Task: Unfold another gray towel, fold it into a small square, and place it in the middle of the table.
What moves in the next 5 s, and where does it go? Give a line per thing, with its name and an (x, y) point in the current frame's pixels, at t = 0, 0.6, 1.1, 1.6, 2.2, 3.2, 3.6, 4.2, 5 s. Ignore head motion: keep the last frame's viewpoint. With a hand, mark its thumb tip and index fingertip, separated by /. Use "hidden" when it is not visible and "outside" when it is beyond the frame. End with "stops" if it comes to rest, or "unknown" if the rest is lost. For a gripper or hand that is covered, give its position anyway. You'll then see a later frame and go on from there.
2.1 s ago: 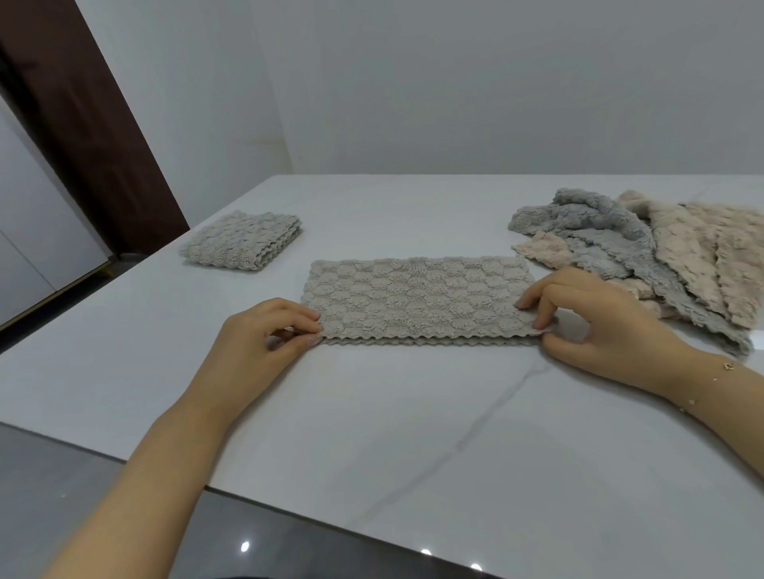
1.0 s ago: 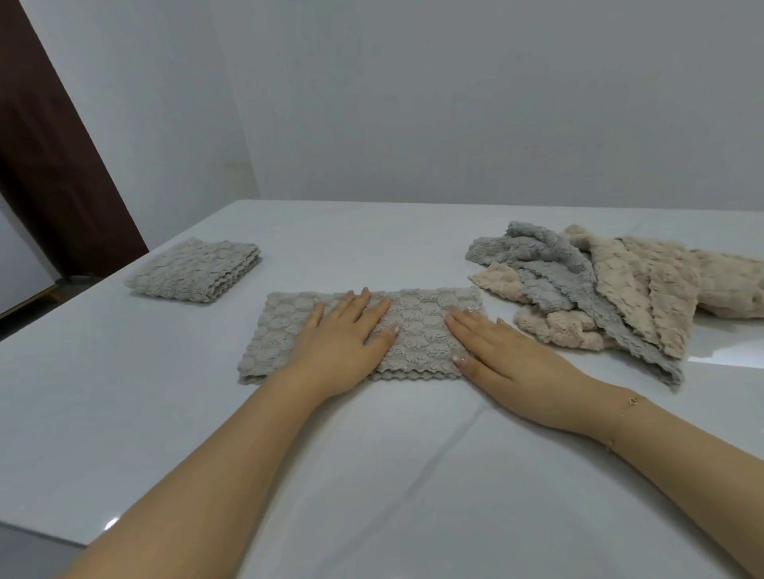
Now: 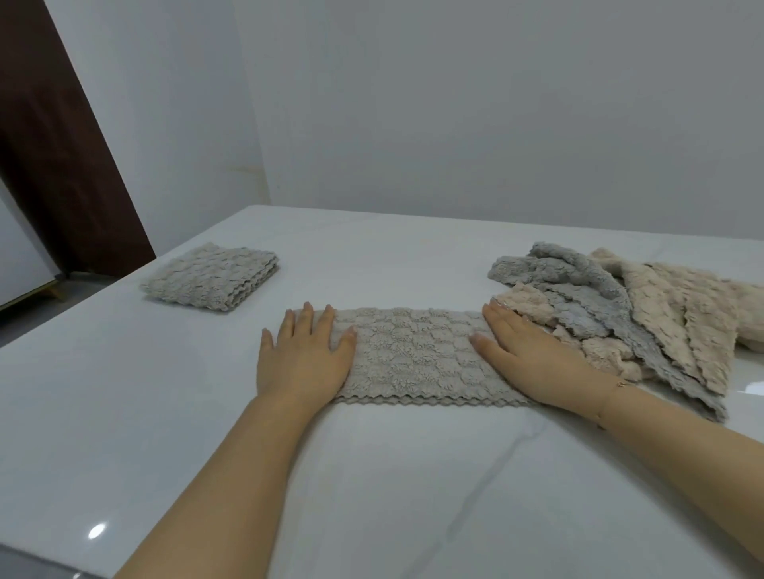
gray textured towel: (406, 356) (406, 356) (405, 358) (404, 387) (404, 379) (412, 377) (458, 413) (463, 437) (394, 405)
left hand: (348, 328)/(328, 299) (443, 409)/(436, 390) (421, 396)/(425, 402) (499, 499)/(470, 465) (480, 446)/(496, 428) (469, 416)/(465, 431) (454, 399)/(445, 418) (391, 400)/(384, 417) (313, 370)/(297, 365)
right hand: (472, 335)/(482, 302) (484, 343)/(468, 324) (492, 329)/(480, 315) (500, 359)/(497, 372) (530, 401)/(500, 388) (520, 410)/(513, 386) (563, 381)/(547, 379) (529, 365)/(508, 371) (383, 329)/(394, 347)

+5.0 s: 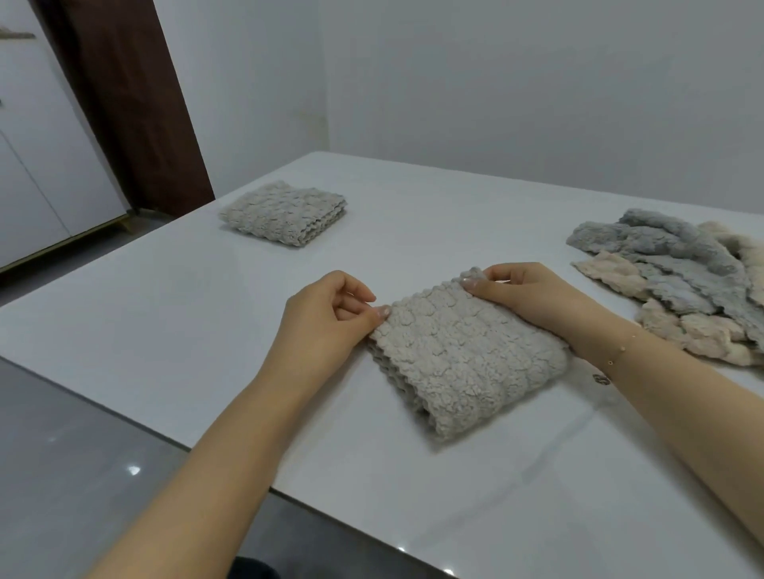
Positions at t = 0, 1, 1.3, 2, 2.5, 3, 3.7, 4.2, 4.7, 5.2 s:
gray textured towel: (466, 352) (466, 349) (463, 357) (459, 363) (469, 362) (492, 324) (486, 222) (479, 188) stops
left hand: (389, 307)/(373, 300) (524, 331)/(516, 295) (530, 355)/(513, 302) (491, 314)/(476, 279) (462, 297)/(426, 308) (476, 286)/(453, 249) (450, 210)/(436, 196) (453, 179)/(442, 176) (446, 183)/(441, 179) (449, 175)/(438, 178)
right hand: (461, 277)/(467, 298) (547, 330)/(530, 301) (546, 359)/(530, 318) (546, 362)/(525, 351) (552, 334)/(555, 346) (576, 316)/(563, 288) (524, 193)/(513, 207) (503, 176)/(519, 172) (499, 177)/(510, 183) (489, 183)/(493, 170)

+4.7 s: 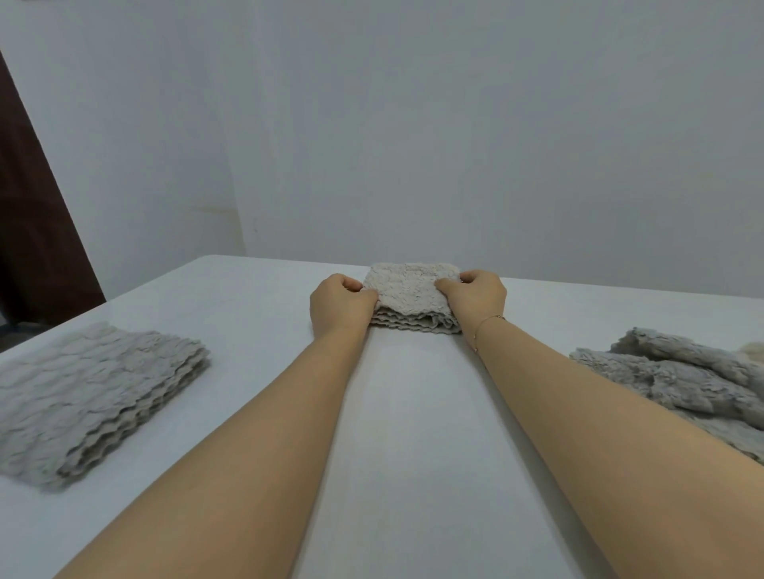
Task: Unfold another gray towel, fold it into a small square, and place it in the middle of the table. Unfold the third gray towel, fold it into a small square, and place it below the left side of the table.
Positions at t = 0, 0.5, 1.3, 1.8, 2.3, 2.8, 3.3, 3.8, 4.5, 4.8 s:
gray textured towel: (686, 384) (686, 384) (686, 384) (686, 384) (686, 384) (686, 384) (686, 384) (686, 384) (648, 412) (640, 359)
left hand: (370, 294)/(363, 289) (374, 284)/(359, 288) (373, 288)/(357, 287) (374, 289)/(359, 287) (364, 280)/(365, 280) (366, 293)/(369, 287) (366, 332)/(351, 301) (465, 481)/(451, 397) (657, 456)/(647, 438) (611, 447)/(623, 431)
right hand: (441, 279)/(456, 284) (429, 296)/(431, 274) (462, 315)/(458, 307) (465, 308)/(465, 311) (465, 296)/(453, 281) (439, 313)/(432, 294) (458, 354)/(463, 314) (750, 545)/(688, 428) outside outside

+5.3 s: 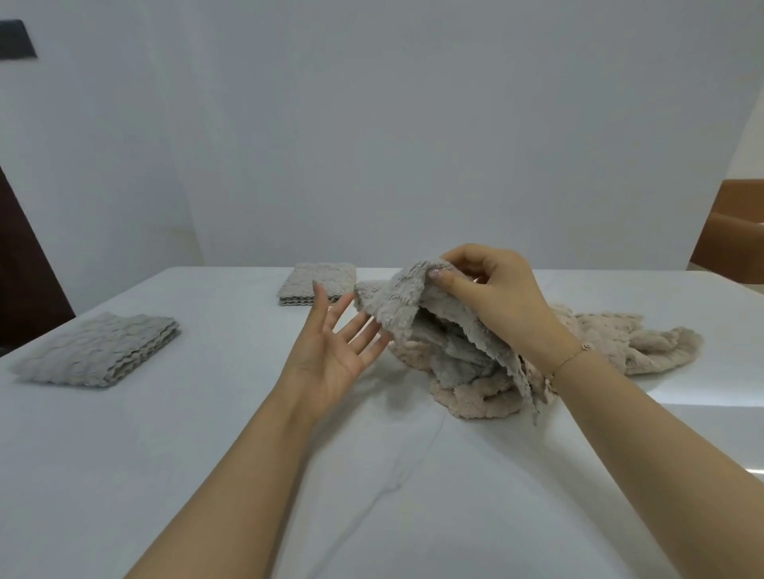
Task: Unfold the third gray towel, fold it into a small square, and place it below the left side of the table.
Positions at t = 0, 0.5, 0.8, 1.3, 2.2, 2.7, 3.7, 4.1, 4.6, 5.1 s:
gray textured towel: (442, 322) (341, 387) (304, 398) (309, 414) (311, 446) (300, 436) (287, 423) (309, 404) (282, 400) (277, 393)
left hand: (323, 280)/(361, 291) (287, 343)/(287, 330) (219, 368)/(217, 363) (219, 365)/(231, 359) (251, 363)/(251, 358) (224, 346)/(223, 354) (209, 355)/(203, 350) (207, 347)/(199, 342) (236, 352)/(232, 335) (285, 448)/(293, 430)
right hand: (433, 271)/(432, 274) (338, 384)/(333, 365) (320, 388)/(318, 373) (273, 352)/(289, 347) (340, 377)/(351, 374) (332, 345)/(343, 336) (316, 330)/(329, 328) (338, 320)/(352, 316) (345, 364)/(336, 356) (369, 440)/(371, 431)

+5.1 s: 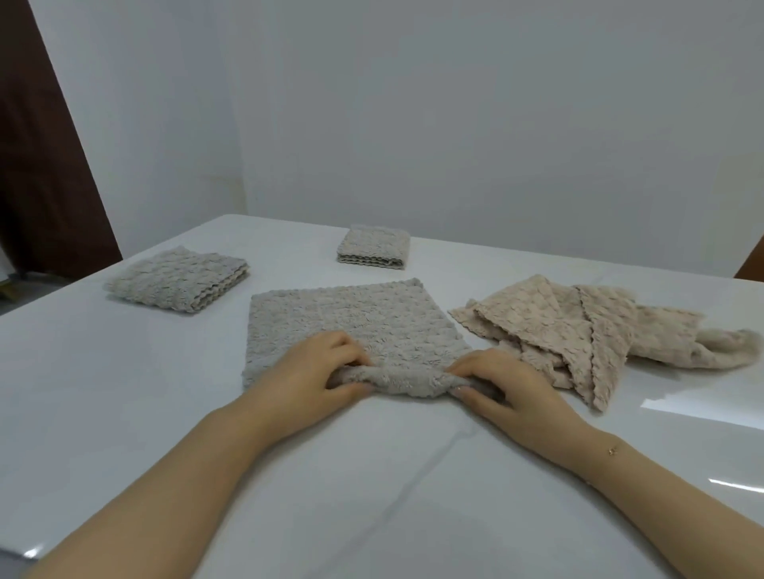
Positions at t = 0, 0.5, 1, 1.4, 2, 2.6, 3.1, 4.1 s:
gray textured towel: (358, 338) (373, 354) (368, 354) (373, 367) (371, 455) (365, 392) (360, 396) (367, 389)
left hand: (377, 384)/(373, 372) (357, 367)/(359, 354) (356, 384)/(334, 383) (311, 380)/(302, 399) (238, 559)/(221, 562) (272, 347)/(251, 357) (272, 344)/(255, 354) (267, 319)/(271, 306)
right hand: (452, 389)/(446, 383) (458, 369)/(460, 369) (470, 376)/(470, 370) (492, 396)/(480, 389) (522, 479)/(521, 470) (451, 340)/(459, 350) (444, 339)/(449, 357) (440, 322)/(434, 307)

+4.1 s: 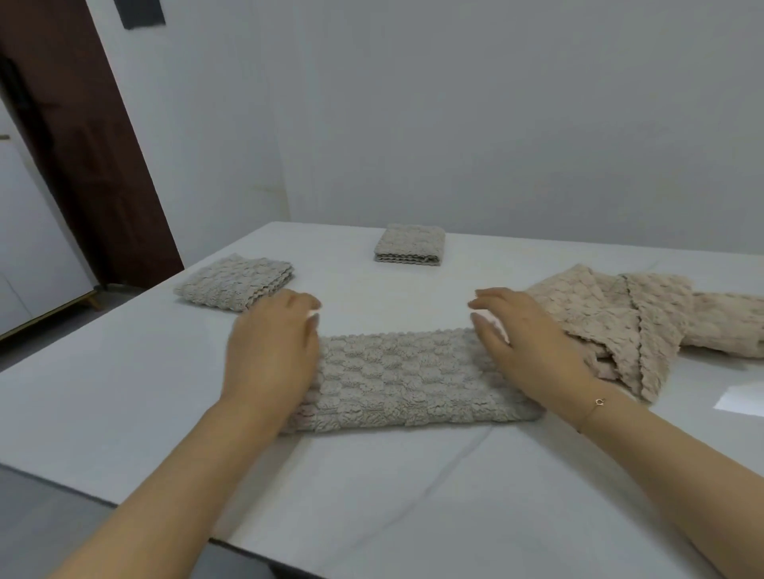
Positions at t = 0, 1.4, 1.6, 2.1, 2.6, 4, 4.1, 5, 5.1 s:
gray textured towel: (406, 380) (387, 381) (386, 375) (374, 379) (371, 385) (412, 264) (409, 297) (414, 434) (418, 432)
left hand: (312, 315)/(315, 304) (318, 385)/(285, 404) (320, 364)/(308, 370) (301, 290)/(284, 292) (324, 357)/(296, 330) (355, 237)/(361, 224) (347, 275)/(358, 264) (334, 367)/(328, 369) (358, 359)/(349, 364)
right hand: (474, 314)/(468, 300) (455, 363)/(466, 327) (456, 362)/(466, 332) (451, 347)/(459, 383) (369, 345)/(406, 351) (462, 232)/(465, 214) (460, 266)/(463, 247) (488, 383)/(486, 391) (463, 364)/(458, 360)

